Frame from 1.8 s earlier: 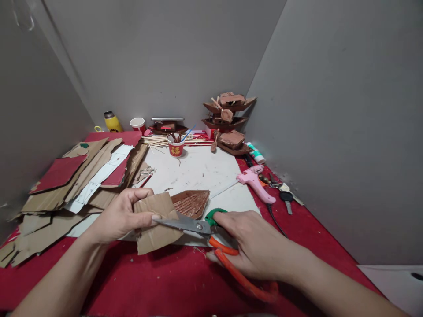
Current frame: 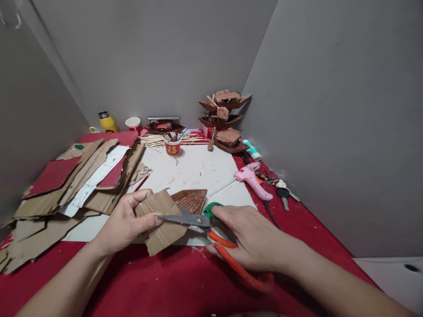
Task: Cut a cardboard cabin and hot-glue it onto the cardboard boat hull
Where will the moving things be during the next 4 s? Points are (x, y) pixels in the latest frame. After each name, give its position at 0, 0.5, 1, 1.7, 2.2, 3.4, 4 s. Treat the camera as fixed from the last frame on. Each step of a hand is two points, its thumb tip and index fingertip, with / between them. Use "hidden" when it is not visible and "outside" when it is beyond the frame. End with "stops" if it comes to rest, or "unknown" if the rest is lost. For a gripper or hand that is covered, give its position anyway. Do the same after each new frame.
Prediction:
scissors with orange and green handles: (210, 226) (212, 226) (213, 228) (213, 225) (214, 227) (223, 206) (250, 199)
small brown cardboard piece: (161, 221) (163, 221) (162, 222) (165, 220) (165, 222) (154, 204) (172, 225)
left hand: (165, 217)/(159, 210) (167, 218)/(159, 214) (164, 219)/(162, 212) (168, 215)/(160, 213) (167, 217)/(158, 215) (150, 204)/(148, 192) (160, 237)/(178, 231)
right hand: (208, 242)/(221, 234) (212, 240)/(227, 233) (214, 243)/(229, 236) (217, 237)/(229, 231) (217, 240)/(229, 235) (223, 215)/(235, 215) (238, 228)/(220, 218)

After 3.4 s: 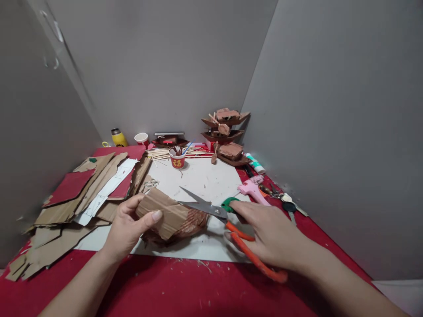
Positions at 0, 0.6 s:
scissors with orange and green handles: (227, 218) (250, 212)
small brown cardboard piece: (163, 214) (179, 233)
left hand: (160, 214)/(158, 203) (169, 245)/(185, 238)
right hand: (228, 228)/(239, 228) (239, 238)/(224, 229)

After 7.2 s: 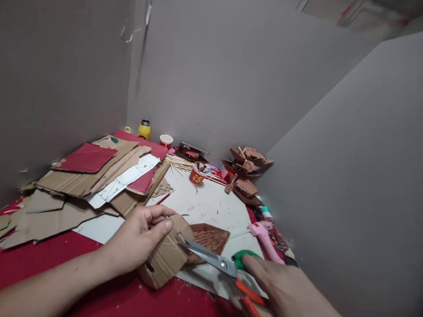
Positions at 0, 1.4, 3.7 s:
small brown cardboard piece: (167, 251) (165, 245) (171, 236)
left hand: (183, 224)/(182, 222) (179, 214)/(173, 212) (177, 215)/(176, 214)

